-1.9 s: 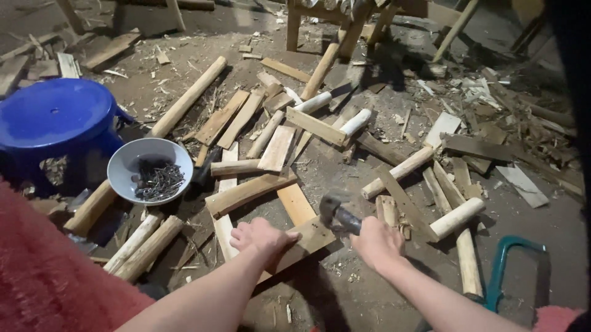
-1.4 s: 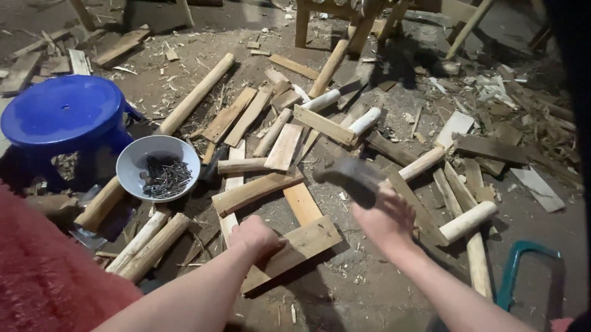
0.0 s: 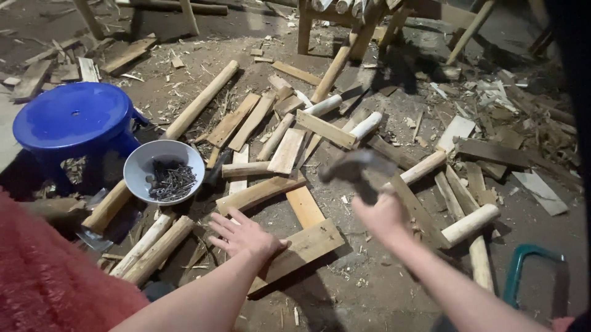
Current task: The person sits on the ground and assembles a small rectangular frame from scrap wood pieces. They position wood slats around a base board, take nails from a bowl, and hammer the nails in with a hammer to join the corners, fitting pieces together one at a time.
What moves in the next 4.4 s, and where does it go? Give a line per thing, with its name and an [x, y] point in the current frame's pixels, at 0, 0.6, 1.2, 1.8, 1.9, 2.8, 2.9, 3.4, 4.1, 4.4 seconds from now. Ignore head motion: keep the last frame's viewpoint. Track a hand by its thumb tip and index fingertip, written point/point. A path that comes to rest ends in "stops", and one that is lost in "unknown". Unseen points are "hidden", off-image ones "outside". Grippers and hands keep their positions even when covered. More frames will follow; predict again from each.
claw hammer with dark handle: [367, 191] [362, 209] [356, 222] [361, 229] [360, 215] [381, 183] [359, 220] [421, 234] [368, 249] [366, 260]
rectangular wooden slat frame: [279, 229] [279, 228] [280, 230] [279, 232] [279, 231] [279, 230] [278, 233] [279, 229] [286, 217] [279, 207]
left hand: [266, 239]/[228, 209] [286, 245]/[225, 210] [286, 245]/[228, 211] [286, 246]/[225, 213] [286, 245]/[227, 212] [285, 244]/[227, 211] [287, 244]/[223, 214] [278, 227]/[226, 211] [237, 170]/[246, 181] [205, 165]/[219, 176]
right hand: [347, 204]/[365, 210] [344, 218]/[365, 233] [363, 234]/[370, 232] [359, 238]/[365, 235] [353, 227]/[367, 217] [363, 186]/[365, 199] [355, 231]/[365, 238] [403, 223]/[408, 227] [370, 215]/[371, 222] [341, 225]/[354, 220]

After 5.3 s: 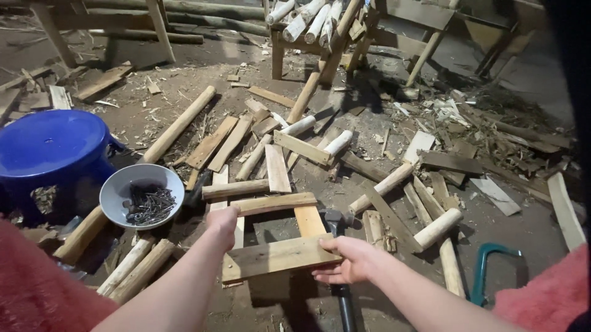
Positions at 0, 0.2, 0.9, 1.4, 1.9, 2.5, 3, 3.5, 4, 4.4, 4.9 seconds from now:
claw hammer with dark handle: [341, 272] [341, 272] [341, 272] [341, 272] [341, 272] [341, 272] [354, 227] [373, 204] [328, 212] [318, 201] [323, 190]
rectangular wooden slat frame: [277, 234] [281, 235] [280, 236] [279, 230] [276, 223] [272, 198] [280, 215] [262, 199] [270, 203] stops
left hand: [235, 209]/[231, 218] [238, 217]/[236, 227] [257, 231]/[245, 226] [254, 223]/[241, 222] [301, 259]/[293, 229] [300, 229]/[291, 202] [303, 250]/[297, 224] [288, 222]/[284, 205] [280, 228]/[284, 217] [284, 238]/[284, 223] [289, 239]/[283, 219]
right hand: [323, 245]/[322, 254] [325, 247]/[320, 259] [335, 263]/[332, 260] [331, 251]/[330, 245] [332, 246]/[340, 240] [344, 273]/[349, 272] [378, 262]/[376, 262] [383, 235]/[383, 246] [330, 241]/[333, 250] [326, 230]/[332, 243] [320, 213]/[331, 230]

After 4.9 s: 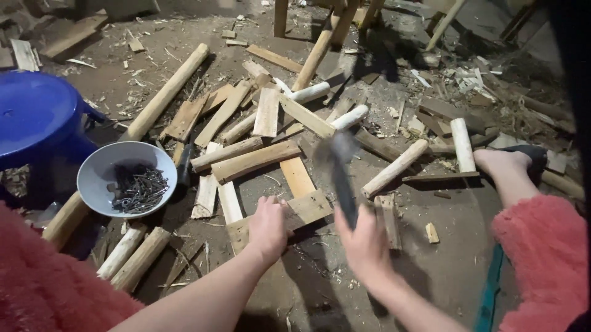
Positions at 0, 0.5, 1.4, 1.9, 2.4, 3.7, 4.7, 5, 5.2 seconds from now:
claw hammer with dark handle: [345, 198] [356, 191] [345, 182] [390, 180] [341, 187] [446, 262] stops
rectangular wooden slat frame: [268, 191] [268, 190] [267, 190] [267, 189] [266, 190] [298, 209] [317, 244] [319, 247] [320, 251]
left hand: [289, 228]/[283, 205] [287, 234]/[283, 211] [275, 222]/[285, 212] [276, 226]/[284, 211] [282, 212]/[283, 211] [341, 244]/[319, 218] [285, 170]/[286, 185] [276, 173]/[285, 194] [262, 171]/[287, 197]
right hand: [329, 209]/[342, 229] [336, 198]/[344, 218] [332, 191]/[338, 213] [374, 185]/[375, 206] [327, 199]/[347, 221] [383, 201]/[389, 205] [374, 199]/[370, 204] [358, 209]/[365, 209] [361, 208]/[368, 208]

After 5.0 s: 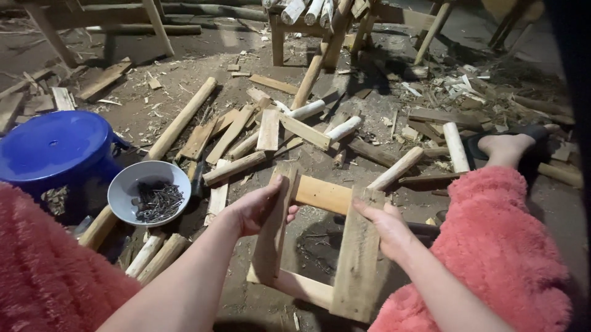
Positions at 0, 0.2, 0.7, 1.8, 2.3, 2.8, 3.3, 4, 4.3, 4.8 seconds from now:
rectangular wooden slat frame: [319, 240] [320, 243] [315, 238] [331, 228] [334, 232] [335, 234] [331, 230] [298, 224] [298, 226] [283, 220]
left hand: [277, 175]/[288, 196] [265, 176]/[290, 199] [254, 183]/[283, 201] [269, 172]/[302, 204] [313, 242]/[285, 209] [314, 243]/[293, 200] [306, 237]/[286, 196] [272, 233]/[257, 213] [277, 238]/[260, 224] [259, 164]/[249, 168]
right hand: [350, 203]/[359, 205] [353, 202]/[362, 204] [320, 232]/[360, 208] [350, 215]/[376, 191] [352, 222]/[381, 201] [355, 221]/[379, 206] [348, 220]/[382, 202] [340, 240]/[344, 238] [339, 241]/[343, 239] [328, 232]/[333, 222]

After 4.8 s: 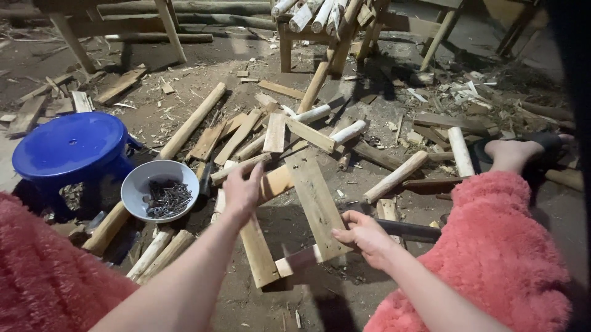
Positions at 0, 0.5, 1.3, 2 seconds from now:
rectangular wooden slat frame: [288, 219] [292, 178] [307, 183] [320, 186]
left hand: [267, 165]/[257, 169] [304, 157]/[300, 142] [326, 181]/[326, 176] [327, 181]/[327, 178]
right hand: [332, 232]/[337, 223] [341, 210]/[354, 187] [344, 197]/[343, 194] [354, 182]/[344, 190]

